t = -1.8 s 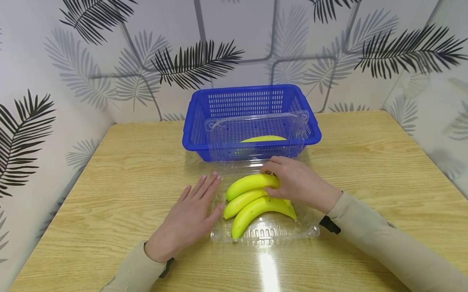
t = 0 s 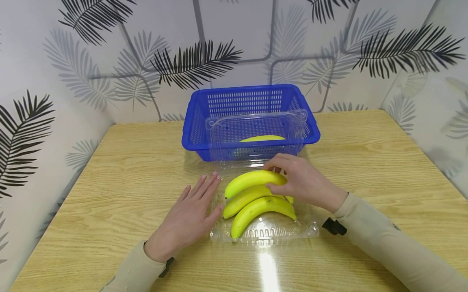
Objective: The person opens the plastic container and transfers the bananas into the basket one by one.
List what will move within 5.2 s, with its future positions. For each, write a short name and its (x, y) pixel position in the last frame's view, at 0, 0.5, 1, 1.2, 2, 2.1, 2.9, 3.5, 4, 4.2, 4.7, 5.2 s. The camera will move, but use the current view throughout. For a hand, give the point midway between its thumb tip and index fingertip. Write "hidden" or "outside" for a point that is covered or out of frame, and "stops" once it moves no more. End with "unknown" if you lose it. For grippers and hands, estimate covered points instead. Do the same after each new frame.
yellow banana: (257, 178) (258, 175) (260, 171) (261, 170) (266, 160) (266, 159) (272, 141) (274, 118) (279, 102) (280, 96) (279, 87) (277, 85)
right hand: (264, 178) (265, 175) (267, 172) (268, 171) (274, 161) (275, 160) (280, 144) (283, 124) (287, 110) (288, 103) (288, 96) (284, 92)

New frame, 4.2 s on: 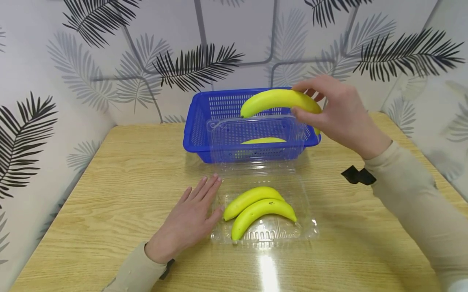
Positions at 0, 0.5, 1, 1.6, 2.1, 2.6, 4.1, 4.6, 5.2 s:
yellow banana: (281, 98) (280, 90) (278, 88) (275, 89) (273, 93) (272, 98) (267, 116) (265, 121) (263, 126)
right hand: (289, 106) (289, 98) (285, 94) (282, 96) (280, 100) (280, 105) (273, 121) (271, 124) (269, 127)

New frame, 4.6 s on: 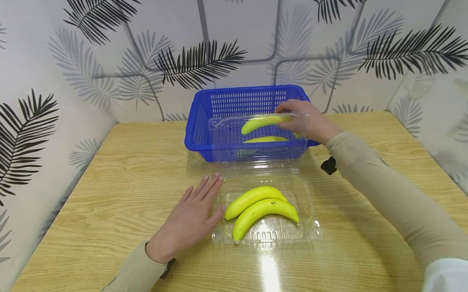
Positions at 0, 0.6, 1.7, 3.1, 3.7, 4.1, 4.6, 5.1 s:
yellow banana: (268, 120) (266, 125) (266, 129) stops
right hand: (274, 123) (272, 126) (270, 133) (271, 135) (271, 130) (273, 125) (275, 123) (278, 118)

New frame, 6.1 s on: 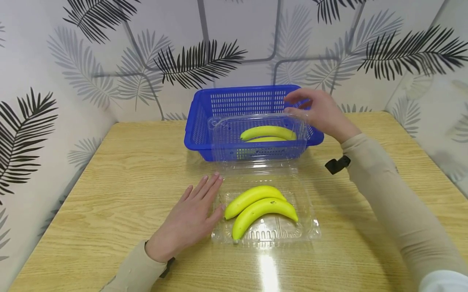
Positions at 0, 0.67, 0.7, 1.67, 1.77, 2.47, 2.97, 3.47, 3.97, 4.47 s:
right hand: (282, 110) (286, 101) (286, 101) (282, 98) (281, 100) (277, 116) (271, 136) (264, 154) (261, 167) (260, 176)

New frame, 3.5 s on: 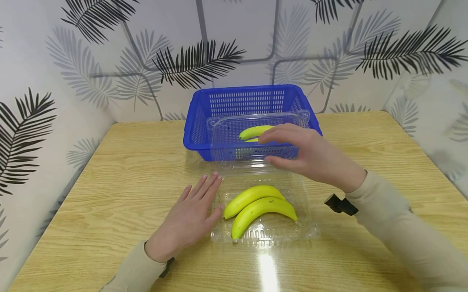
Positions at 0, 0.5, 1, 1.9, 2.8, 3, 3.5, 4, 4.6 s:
right hand: (263, 154) (260, 167) (259, 176) (261, 190) (265, 200) stops

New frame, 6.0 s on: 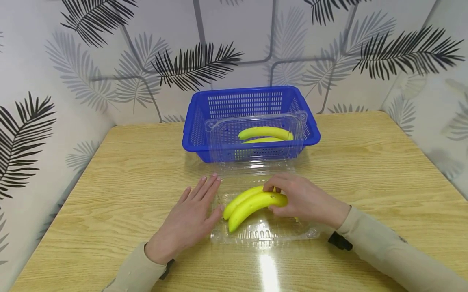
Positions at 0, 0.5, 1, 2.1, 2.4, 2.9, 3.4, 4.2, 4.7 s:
yellow banana: (260, 200) (261, 197) (261, 190) (263, 179) (264, 176) (264, 173) (264, 168) (265, 161) (267, 154)
right hand: (266, 197) (267, 195) (268, 189) (272, 180) (273, 177) (274, 174) (274, 169) (276, 162) (278, 156)

